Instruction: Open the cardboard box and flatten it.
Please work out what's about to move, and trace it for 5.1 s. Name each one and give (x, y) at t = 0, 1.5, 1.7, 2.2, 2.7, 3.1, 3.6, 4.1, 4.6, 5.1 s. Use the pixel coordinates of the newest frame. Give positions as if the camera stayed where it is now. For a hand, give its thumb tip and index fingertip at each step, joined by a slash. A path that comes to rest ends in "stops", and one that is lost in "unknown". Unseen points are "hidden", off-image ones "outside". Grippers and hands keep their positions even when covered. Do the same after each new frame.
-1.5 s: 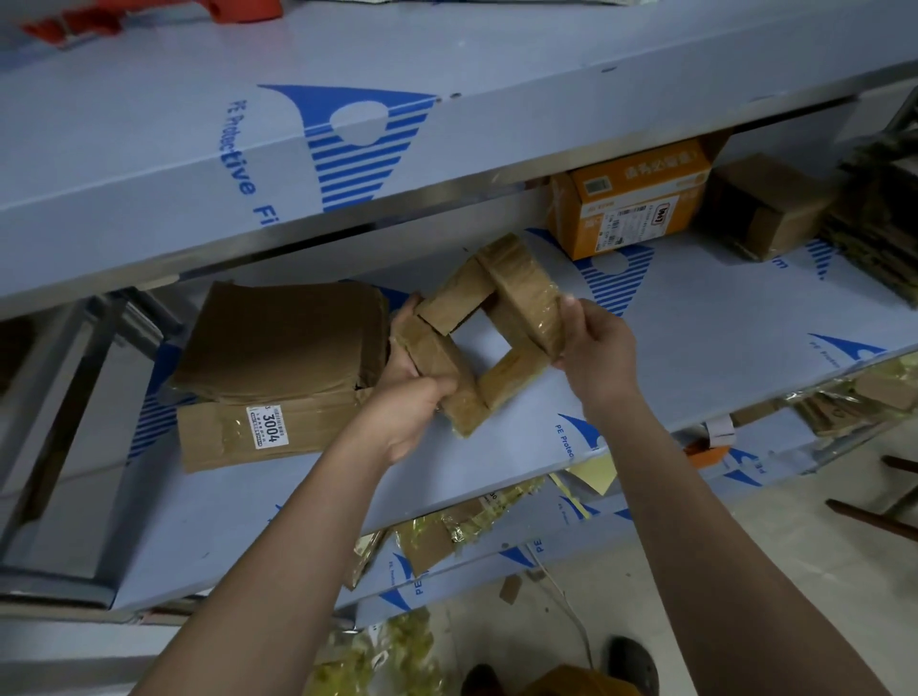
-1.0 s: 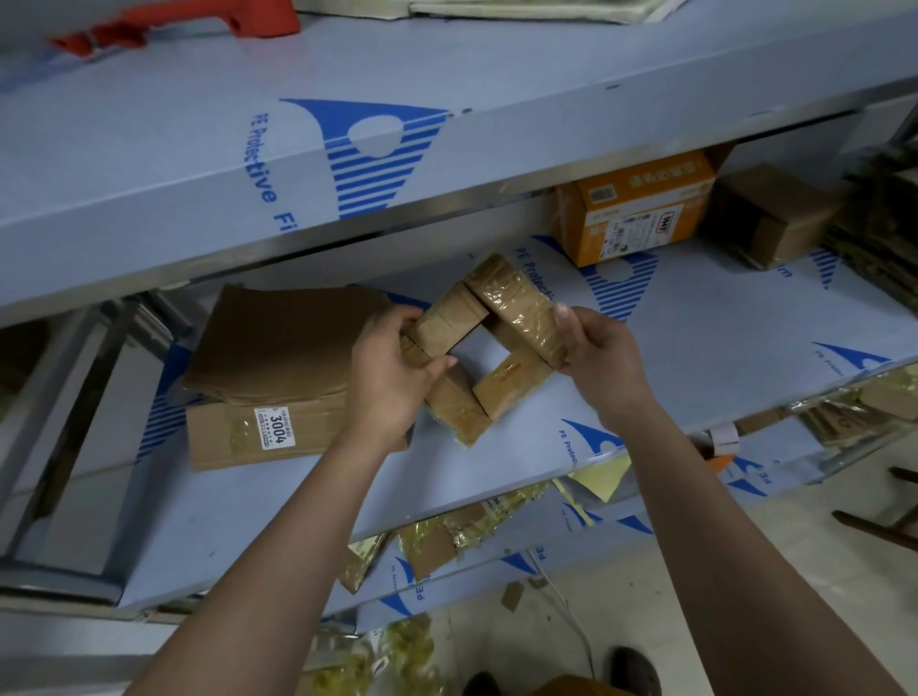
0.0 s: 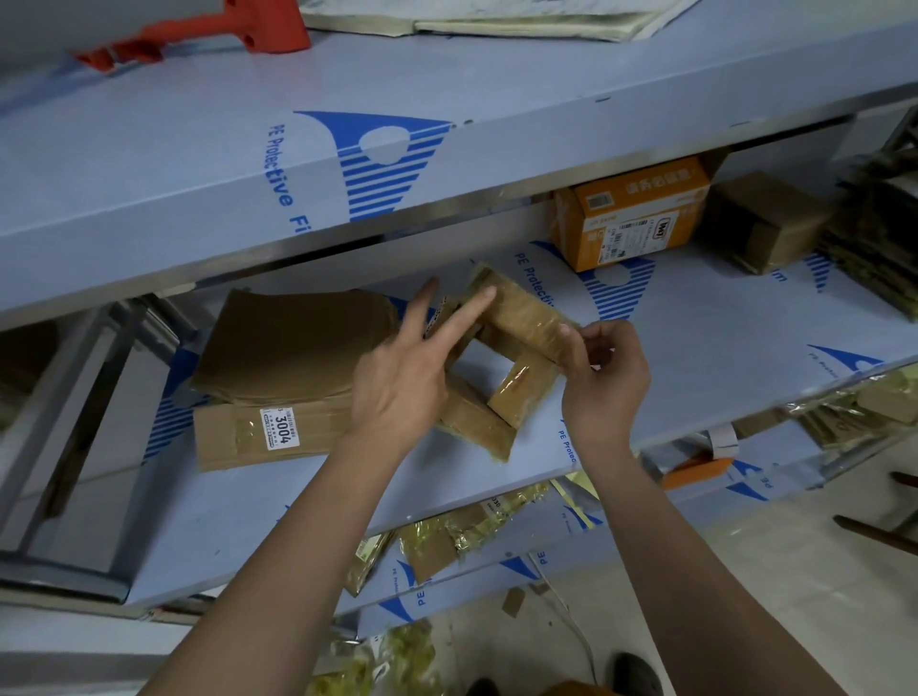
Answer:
small cardboard box with yellow tape: (499, 362) (482, 409) (479, 412) (491, 410) (497, 405) (495, 392) (494, 399) (478, 392) (481, 396) (484, 397)
left hand: (426, 358)/(484, 280) (396, 401)/(430, 400) (454, 403)/(445, 413) (448, 414)/(444, 396) (449, 381)/(433, 337) (460, 416)/(506, 373) (472, 452)/(494, 421) (530, 408)/(508, 353) (471, 333)/(471, 369) (480, 343)/(496, 373)
right hand: (568, 327)/(577, 339) (575, 454)/(515, 439) (531, 477)/(485, 457) (532, 408)/(561, 363) (554, 402)/(563, 408) (512, 454)/(538, 460) (586, 384)/(563, 336) (541, 384)/(542, 364) (499, 392)/(537, 349) (517, 384)/(539, 337)

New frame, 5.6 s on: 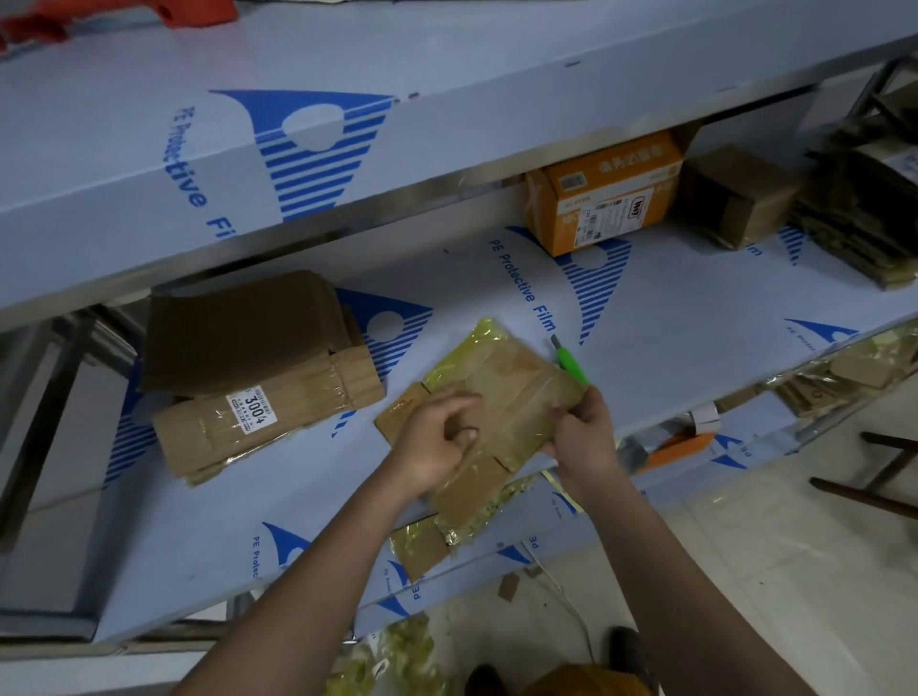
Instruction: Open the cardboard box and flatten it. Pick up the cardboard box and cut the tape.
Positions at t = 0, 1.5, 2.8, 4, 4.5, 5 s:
small cardboard box with yellow tape: (488, 416) (257, 346) (269, 350) stops
small brown cardboard box: (740, 195) (740, 195) (799, 172) (575, 372) (499, 400) (466, 398)
left hand: (475, 432)/(481, 393) (345, 345)/(362, 390) (668, 269)/(637, 247) (452, 349)/(444, 358) (451, 398)/(423, 352) (431, 461)/(420, 428)
right hand: (551, 402)/(551, 382) (518, 375)/(509, 336) (750, 242)/(738, 202) (575, 404)/(557, 350) (564, 401)/(571, 363) (492, 406)/(517, 375)

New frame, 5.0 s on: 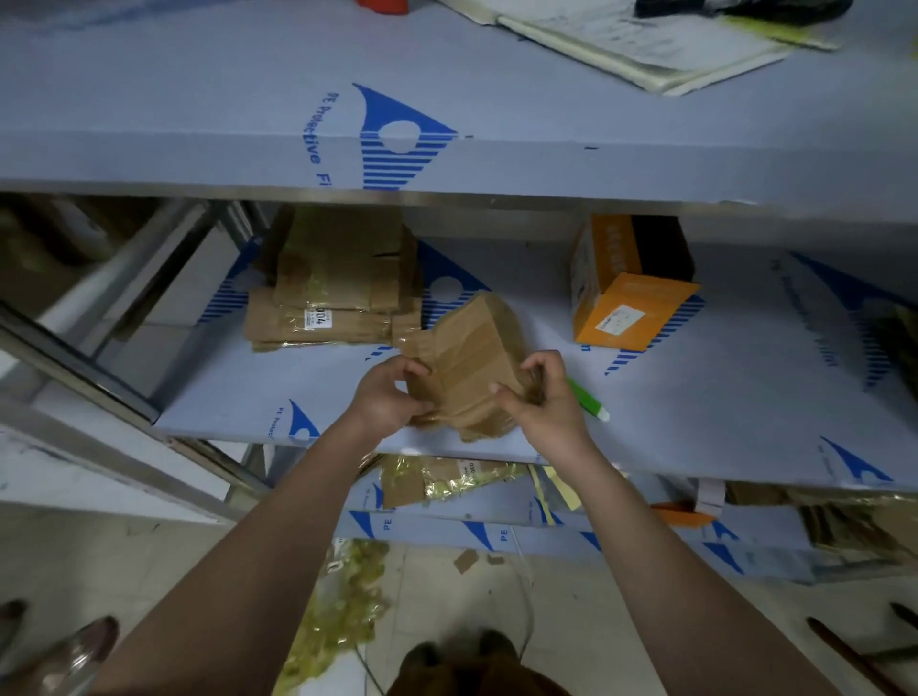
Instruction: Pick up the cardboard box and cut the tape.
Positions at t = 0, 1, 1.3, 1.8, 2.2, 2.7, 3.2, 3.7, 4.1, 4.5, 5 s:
small brown cardboard box: (466, 367) (484, 363) (479, 365) (471, 371) (460, 369) (457, 368) (458, 371) (460, 372) (466, 376) (473, 378) (460, 392)
green utility knife: (587, 399) (575, 391) (581, 375) (530, 314) (523, 318) (515, 334) (509, 333) (516, 362) (541, 412) (565, 410) (571, 372)
left hand: (427, 409)/(429, 380) (463, 345)/(438, 313) (464, 348)/(444, 309) (465, 349)/(446, 308) (467, 345)/(447, 307) (474, 348)/(451, 307) (472, 347)/(449, 308) (467, 350)/(455, 311) (467, 351)/(454, 314) (467, 349)/(453, 313) (459, 366)/(419, 321)
right hand: (491, 386)/(522, 370) (583, 396)/(592, 395) (581, 389)/(589, 395) (530, 310)/(522, 314) (525, 308)/(511, 306) (503, 325)/(501, 319) (496, 328)/(497, 325) (495, 357)/(496, 361) (519, 400)/(523, 410) (545, 396)/(545, 405) (563, 362)/(561, 349)

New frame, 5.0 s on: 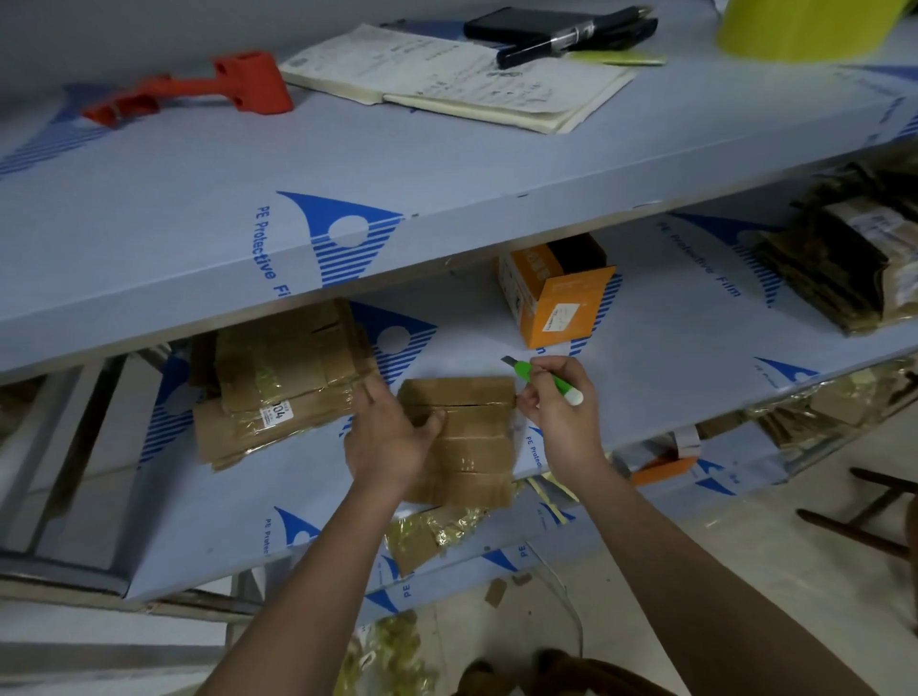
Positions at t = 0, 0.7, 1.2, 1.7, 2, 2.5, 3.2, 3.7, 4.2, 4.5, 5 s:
green utility knife: (545, 380) (540, 409) (525, 401) (521, 396) (526, 402) (533, 419) (553, 431) (549, 447) (549, 409) stops
left hand: (440, 411)/(386, 381) (486, 434)/(454, 383) (468, 440)/(448, 384) (469, 435)/(448, 382) (470, 438)/(451, 383) (471, 437)/(452, 383) (485, 424)/(447, 382) (438, 389)/(406, 382) (479, 415)/(451, 367) (488, 441)/(453, 367) (485, 445)/(461, 371)
right hand: (536, 374)/(530, 363) (521, 405)/(518, 396) (509, 397)/(505, 391) (507, 391)/(503, 391) (512, 398)/(510, 400) (513, 412)/(515, 418) (536, 426)/(536, 425) (534, 441)/(535, 435) (532, 403)/(532, 397) (524, 404)/(522, 397) (525, 399)/(525, 390)

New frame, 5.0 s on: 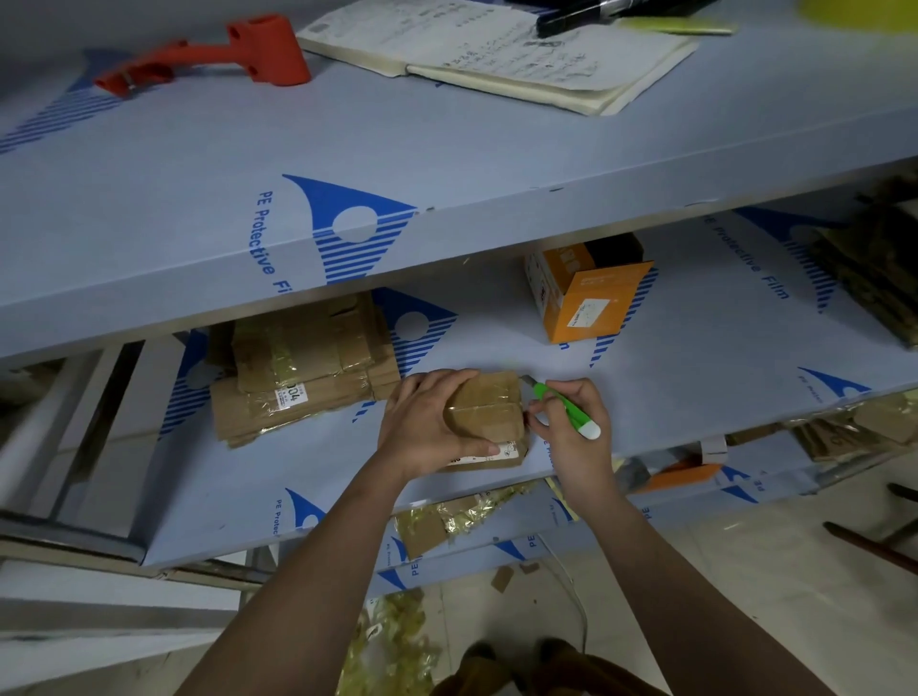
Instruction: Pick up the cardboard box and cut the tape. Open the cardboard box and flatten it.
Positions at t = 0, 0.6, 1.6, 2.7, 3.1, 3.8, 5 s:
green utility knife: (564, 408) (565, 415) (569, 412) (573, 438) (613, 412) (594, 400) (594, 400)
left hand: (499, 445)/(478, 366) (503, 449)/(481, 368) (505, 445)/(475, 361) (502, 451)/(475, 362) (505, 444)/(473, 358) (497, 410)/(448, 353) (459, 403)/(461, 383)
right hand: (544, 400)/(545, 392) (549, 406)/(549, 408) (552, 403)/(551, 400) (552, 432)/(551, 436) (596, 399)/(593, 388) (533, 422)/(542, 383) (517, 475)/(522, 394)

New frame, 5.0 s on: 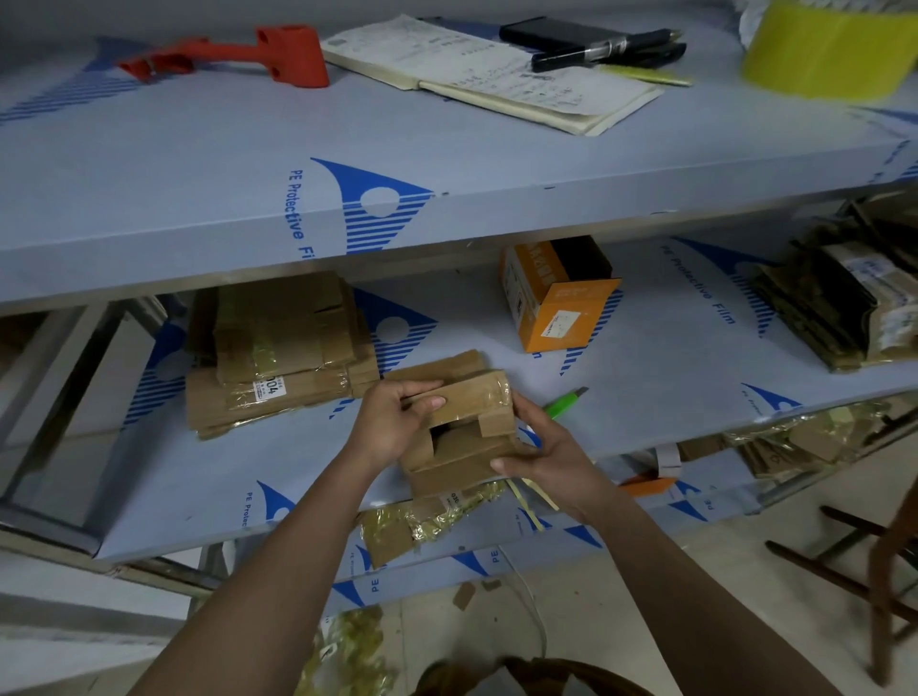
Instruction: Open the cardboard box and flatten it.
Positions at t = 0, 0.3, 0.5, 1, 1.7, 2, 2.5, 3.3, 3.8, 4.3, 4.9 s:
small brown cardboard box: (459, 428) (461, 431) (458, 430) (445, 420) (444, 417) (442, 407) (442, 407) (421, 413) (417, 419) (425, 440) (426, 442)
left hand: (441, 398)/(443, 379) (438, 398)/(444, 381) (441, 395)/(449, 386) (426, 434)/(423, 396) (409, 396)/(417, 394) (401, 378)/(386, 362) (435, 401)/(399, 375) (354, 444)/(348, 364) (350, 430)/(386, 401) (390, 455)/(369, 433) (389, 444)/(390, 425)
right hand: (493, 467)/(500, 392) (489, 477)/(516, 387) (481, 476)/(518, 372) (476, 459)/(485, 370) (473, 437)/(520, 351) (467, 419)/(511, 354) (491, 409)/(494, 360) (492, 423)/(480, 372) (471, 452)/(476, 388) (476, 410)/(484, 397) (465, 449)/(495, 387)

